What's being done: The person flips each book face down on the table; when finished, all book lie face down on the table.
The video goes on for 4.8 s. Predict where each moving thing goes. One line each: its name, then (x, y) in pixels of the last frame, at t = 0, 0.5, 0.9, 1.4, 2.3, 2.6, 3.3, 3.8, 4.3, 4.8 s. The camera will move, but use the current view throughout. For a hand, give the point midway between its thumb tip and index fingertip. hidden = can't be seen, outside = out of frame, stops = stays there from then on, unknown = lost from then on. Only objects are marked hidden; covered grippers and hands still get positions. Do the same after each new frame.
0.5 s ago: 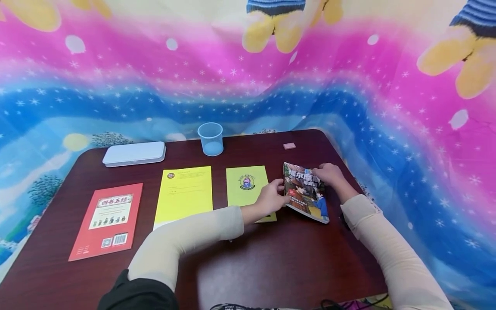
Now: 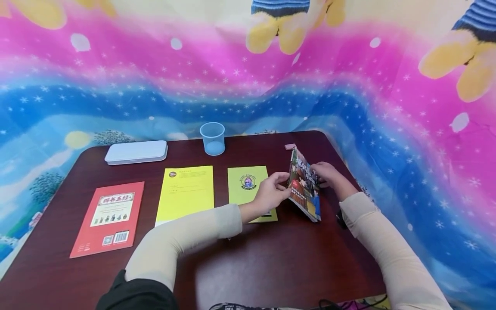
black book with illustrated front cover: (304, 183) (298, 180) (297, 181) (300, 181) (307, 180) (312, 181) (318, 186) (315, 189) (311, 192) (311, 192)
left hand: (294, 183) (297, 182) (300, 184) (309, 185) (310, 196) (315, 198) (319, 206) (309, 212) (307, 215) (306, 215)
right hand: (314, 167) (306, 159) (303, 156) (302, 152) (309, 155) (316, 158) (331, 161) (329, 165) (326, 170) (328, 173)

